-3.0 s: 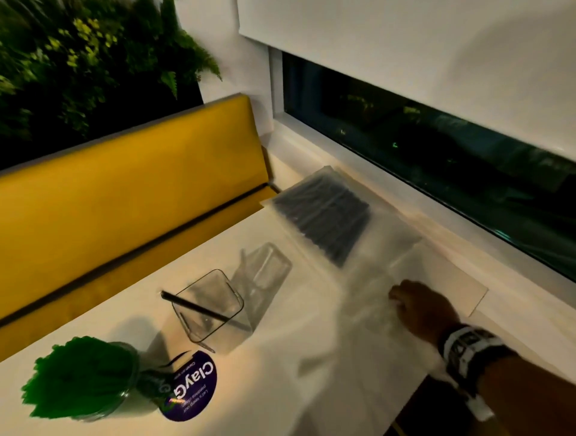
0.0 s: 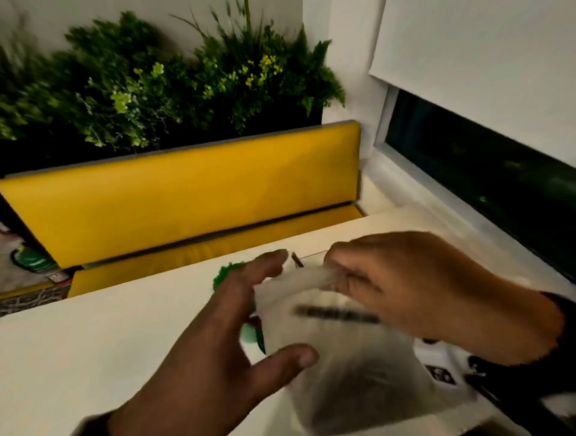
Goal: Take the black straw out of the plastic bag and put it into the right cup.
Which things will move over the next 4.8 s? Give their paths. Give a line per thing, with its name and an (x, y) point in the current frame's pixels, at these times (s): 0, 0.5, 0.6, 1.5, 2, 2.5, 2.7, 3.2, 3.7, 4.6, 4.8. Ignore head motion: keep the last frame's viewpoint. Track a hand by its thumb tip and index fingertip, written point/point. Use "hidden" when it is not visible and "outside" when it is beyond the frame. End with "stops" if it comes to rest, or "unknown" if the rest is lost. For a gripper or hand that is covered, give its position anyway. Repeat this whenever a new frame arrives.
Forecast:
translucent zip plastic bag: hidden (246, 357) (244, 356) (255, 346) (252, 340) (289, 335) (296, 366) (288, 367) (299, 365) (287, 374) (273, 380)

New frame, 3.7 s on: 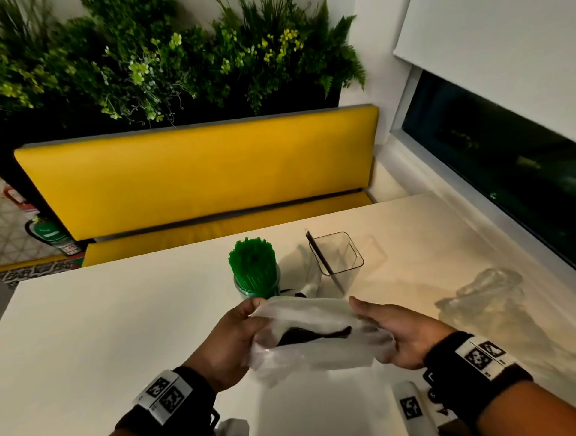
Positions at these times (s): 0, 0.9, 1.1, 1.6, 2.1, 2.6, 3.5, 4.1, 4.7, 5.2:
translucent zip plastic bag: (315, 337) (300, 346) (287, 351) (299, 349) (301, 346) (298, 346) (311, 347) (340, 367) (337, 362) (338, 361)
bunch of wrapped black straws: hidden hidden hidden hidden hidden (336, 356) (336, 354) (347, 343) (322, 240) (338, 240)
left hand: (277, 322)/(280, 319) (297, 405)/(300, 376) (312, 342)/(313, 352) (324, 375)/(327, 345) (323, 350)/(326, 328) (322, 363)/(324, 339) (327, 358)/(334, 344) (350, 360)/(354, 351) (338, 228)/(319, 222) (354, 235)/(314, 198)
right hand: (344, 307)/(345, 326) (316, 310)/(321, 295) (312, 337)/(308, 307) (328, 355)/(327, 343) (338, 353)/(331, 329) (356, 369)/(330, 329) (352, 335)/(340, 321) (370, 339)/(356, 330) (377, 350)/(356, 341) (375, 351)/(352, 337)

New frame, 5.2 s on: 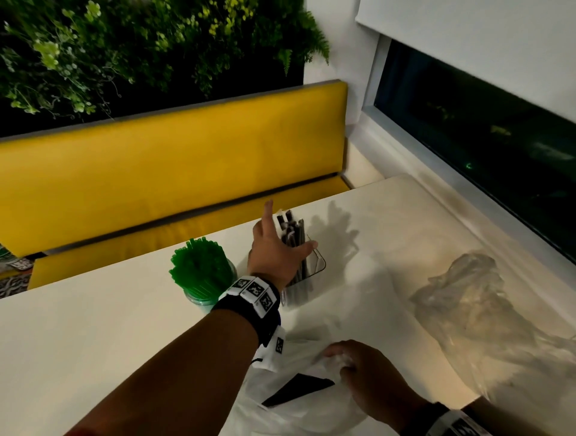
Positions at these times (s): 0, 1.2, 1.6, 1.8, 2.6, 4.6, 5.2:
translucent zip plastic bag: (301, 388) (277, 390) (275, 400) (287, 400) (270, 388) (268, 397) (267, 404)
bunch of wrapped black straws: hidden hidden (312, 386) (304, 390) (236, 204) (283, 264) hidden
left hand: (315, 238)/(266, 198) (317, 397)/(318, 371) (313, 384)/(309, 366) (315, 385)/(312, 365) (266, 178)/(257, 169) outside (291, 404)/(298, 386)
right hand: (344, 370)/(318, 357) (312, 370)/(302, 361) (325, 374)/(303, 386) (338, 378)/(312, 358) (328, 313)/(307, 268) (321, 383)/(297, 399) (302, 373)/(291, 365)

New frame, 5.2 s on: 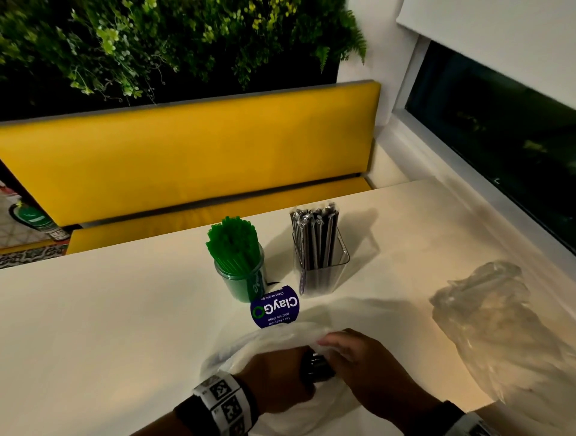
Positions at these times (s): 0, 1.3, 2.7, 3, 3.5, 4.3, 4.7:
translucent zip plastic bag: (288, 373) (296, 352) (279, 379) (288, 378) (301, 350) stops
bunch of wrapped black straws: (315, 367) (316, 234) hidden hidden hidden hidden hidden
bunch of wrapped black straws: hidden hidden hidden (319, 385) (301, 318) (310, 205) (318, 227)
left hand: (310, 377)/(317, 363) (333, 233)/(308, 193) unknown
right hand: (323, 349)/(312, 341) (354, 305)/(332, 257) (330, 379)/(314, 362) (343, 364)/(322, 361) (366, 345)/(349, 292) (360, 302)/(336, 268) (355, 303)/(334, 264)

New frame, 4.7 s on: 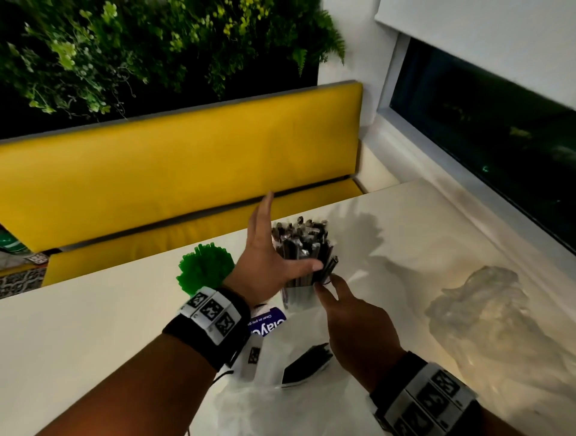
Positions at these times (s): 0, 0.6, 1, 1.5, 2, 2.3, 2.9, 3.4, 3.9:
translucent zip plastic bag: (288, 382) (288, 382) (288, 382) (280, 409) (301, 418) (330, 405) (313, 379) stops
bunch of wrapped black straws: hidden hidden hidden hidden hidden (289, 394) (279, 235) (265, 210) (294, 246)
left hand: (323, 264)/(275, 192) (341, 259)/(339, 239) (332, 275)/(325, 268) (298, 391)/(295, 379) (298, 397)/(300, 382) (312, 407)/(308, 410) (299, 203)/(303, 208) (267, 180)/(266, 181) (316, 244)/(289, 202)
right hand: (345, 332)/(319, 288) (342, 326)/(321, 284) (344, 325)/(324, 281) (315, 393)/(298, 372) (323, 387)/(315, 384) (354, 376)/(342, 373) (352, 302)/(347, 275) (319, 290)/(319, 292) (317, 287)/(317, 288)

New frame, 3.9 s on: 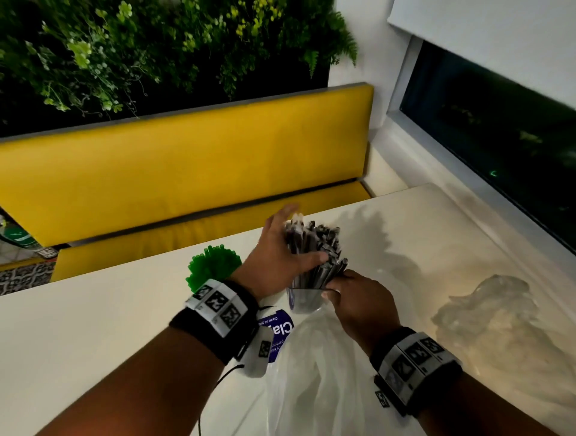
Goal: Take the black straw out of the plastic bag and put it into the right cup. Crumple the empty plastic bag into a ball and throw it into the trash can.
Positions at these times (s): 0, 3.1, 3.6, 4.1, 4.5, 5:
translucent zip plastic bag: (317, 378) hidden (563, 386) (502, 352) (481, 341) (501, 316)
wrinkled clear plastic bag: (504, 343) hidden (403, 406) (382, 337) (392, 350) (401, 305)

